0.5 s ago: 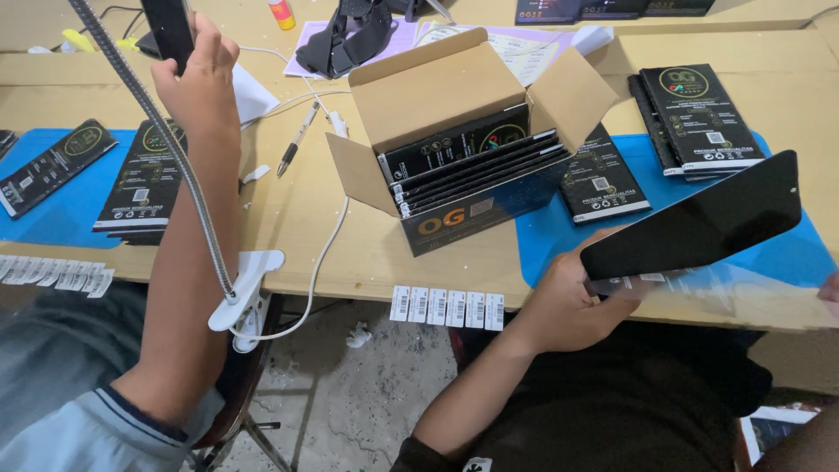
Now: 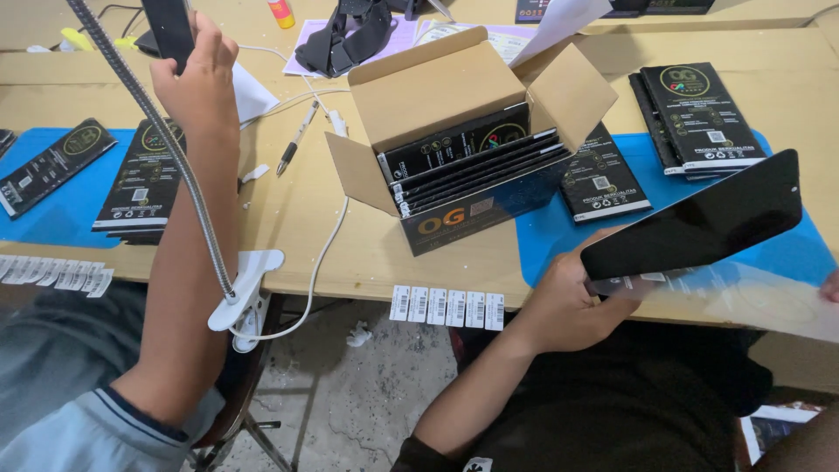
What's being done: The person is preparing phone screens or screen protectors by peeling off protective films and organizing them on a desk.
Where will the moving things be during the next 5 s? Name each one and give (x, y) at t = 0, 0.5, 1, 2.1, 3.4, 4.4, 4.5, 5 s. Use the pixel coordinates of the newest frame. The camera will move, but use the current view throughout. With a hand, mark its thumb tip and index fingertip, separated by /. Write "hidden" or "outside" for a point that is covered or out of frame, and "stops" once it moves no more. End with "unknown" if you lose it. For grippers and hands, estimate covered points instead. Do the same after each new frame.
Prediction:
phone screen with orange flex cable: (695, 220) (711, 228) (739, 250) (699, 251) (731, 348) (705, 265) (705, 260) (702, 247)
clear printed protective film: hidden (717, 298) (705, 346) (686, 369) (733, 325) (695, 284) (701, 284) (681, 328)
left hand: (643, 281)/(654, 228) (664, 294)/(670, 238) (685, 315)/(671, 300) (653, 320)/(643, 275) (644, 300)/(690, 301) (635, 288)/(641, 243) (636, 288)/(638, 238) (624, 291)/(636, 239)

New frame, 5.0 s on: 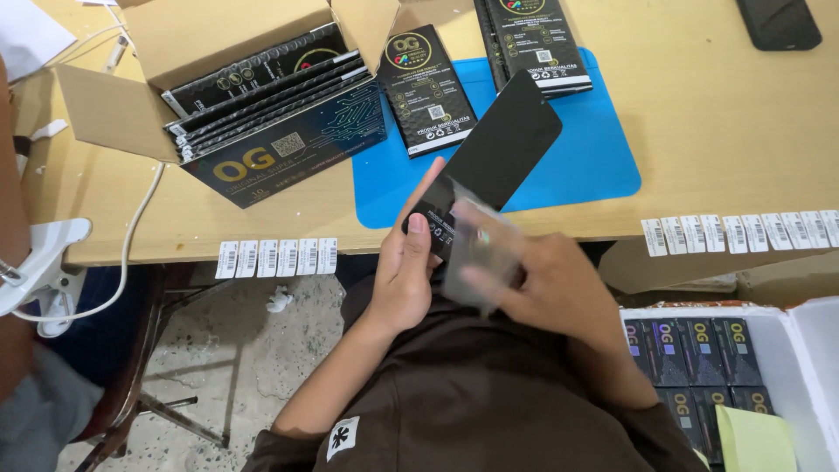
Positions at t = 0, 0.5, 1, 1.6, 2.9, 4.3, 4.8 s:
phone screen with orange flex cable: (485, 164) (524, 196) (514, 230) (512, 252) (531, 216) (489, 140) (601, 93)
clear printed protective film: (475, 246) (524, 196) (514, 230) (512, 252) (531, 216) hidden hidden
left hand: (413, 216)/(433, 163) (436, 241)/(461, 199) (481, 249)/(493, 235) (479, 249)/(446, 280) (509, 272)/(512, 206) (500, 258)/(499, 246) (501, 285)/(506, 225)
right hand: (467, 281)/(453, 212) (604, 201)/(628, 116) (537, 234)/(599, 150) (519, 247)/(550, 254) (563, 279)/(576, 218) (507, 222)/(497, 207) (603, 170)/(588, 159)

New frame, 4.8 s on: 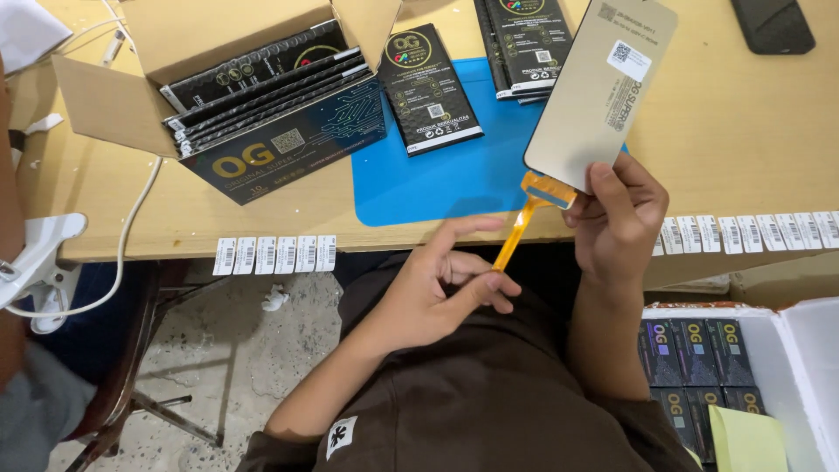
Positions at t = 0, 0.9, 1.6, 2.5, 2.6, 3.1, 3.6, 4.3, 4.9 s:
phone screen with orange flex cable: (600, 92) (550, 107) (348, 224) (442, 226) (446, 205) (505, 213) (500, 220) (544, 238) (632, 171)
white barcode sticker: (325, 253) (325, 253) hidden (526, 201) (566, 192) (529, 237) (501, 228) (545, 238) (643, 180)
left hand: (500, 282)/(505, 222) (527, 353)/(527, 323) (400, 287)/(407, 258) (445, 281)/(443, 219) (443, 239)/(454, 212) (501, 246)/(514, 218) (495, 260)/(483, 263) (500, 267)/(509, 243) (400, 151)/(425, 141)
right hand: (601, 169)/(587, 158) (563, 173)/(548, 161) (449, 241)/(427, 244) (519, 197)/(514, 209) (540, 187)/(565, 221) (528, 229)/(540, 200) (502, 225)/(575, 180) (565, 251)/(583, 202) (661, 187)/(684, 134)

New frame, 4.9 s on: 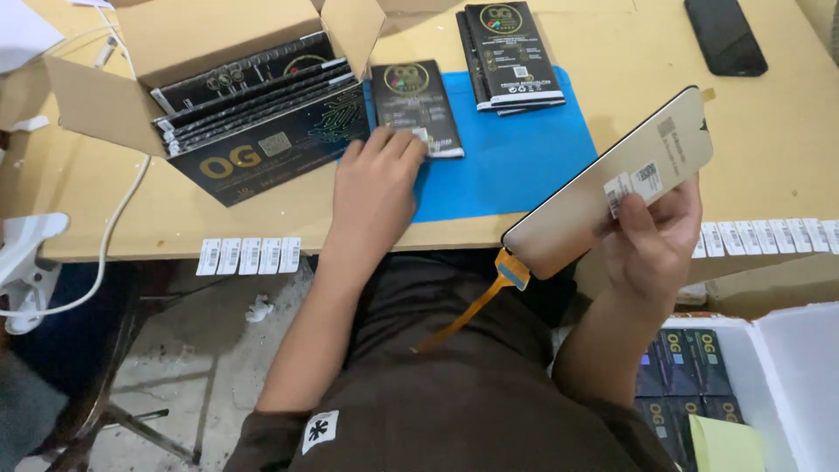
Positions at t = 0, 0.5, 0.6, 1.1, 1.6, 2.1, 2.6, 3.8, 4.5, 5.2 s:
phone screen with orange flex cable: (607, 184) (607, 180) (608, 179) (698, 151) (679, 161) (656, 161) (485, 206) hidden hidden hidden
black OG bubble sleeve: (416, 110) (411, 175) (411, 174) (471, 213) (464, 217) (457, 215) (475, 208) (262, 111) stops
white barcode sticker: (617, 191) (618, 185) (620, 185) (705, 157) (665, 179) (650, 180) hidden hidden hidden hidden
black OG bubble sleeve: (513, 54) (513, 54) (513, 54) (513, 54) (513, 54) (513, 54) (513, 54) (513, 54) (513, 54) (511, 89)
left hand: (392, 165)/(415, 156) (480, 200)/(407, 151) (477, 199)/(413, 152) (501, 244)/(487, 172) (494, 243)/(487, 182) (482, 253)/(477, 171) (503, 250)/(466, 161) (303, 83)/(268, 69) (359, 124)/(311, 100) (480, 215)/(454, 167)
right hand: (632, 197)/(653, 150) (632, 188)/(714, 121) (635, 188)/(712, 120) (705, 161)/(801, 145) (679, 173)/(813, 158) (657, 179)/(786, 149) (532, 233)/(554, 202) (589, 227)/(546, 173) (491, 154)/(503, 98) (546, 141)/(535, 112)

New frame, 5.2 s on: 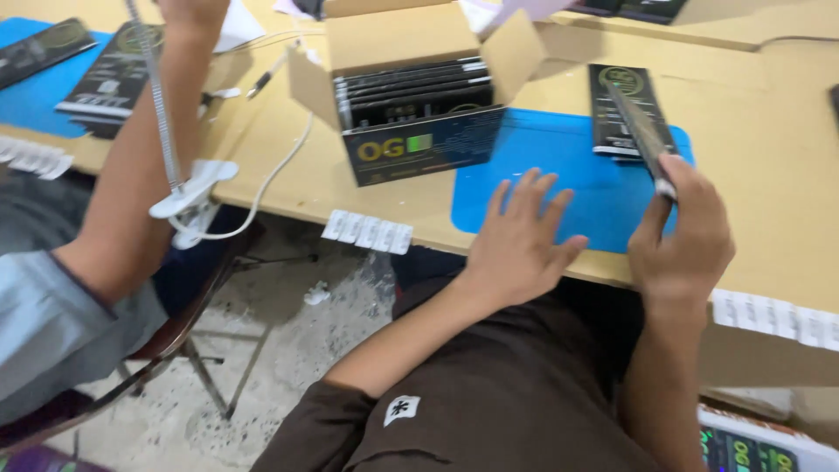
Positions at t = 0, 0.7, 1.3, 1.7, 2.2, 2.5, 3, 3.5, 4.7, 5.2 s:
black OG bubble sleeve: (642, 135) (599, 238) (561, 211) (541, 187) (533, 165) stops
black phone screen: hidden hidden (688, 238) (786, 220) (602, 203) (596, 200) (582, 175) (589, 181) (577, 169) (577, 253)
clear printed protective film: hidden hidden (688, 238) (786, 220) (602, 203) (596, 200) (538, 277) (584, 258) (559, 254) (587, 256)
left hand: (585, 240)/(568, 193) (616, 273)/(604, 194) (574, 202)/(623, 204) (587, 222)/(548, 184) (538, 191)/(550, 169) (544, 217)/(545, 156) (521, 228)/(524, 198) (538, 234)/(541, 194) (535, 218)/(529, 152) (529, 235)/(558, 205)
right hand: (668, 188)/(664, 159) (709, 368)/(742, 293) (760, 258)/(748, 289) outside/(829, 262) (669, 221)/(651, 253) (676, 230)/(682, 227) (568, 326)/(570, 337) (679, 272)/(691, 274) (631, 292)/(639, 292) (687, 244)/(683, 262)

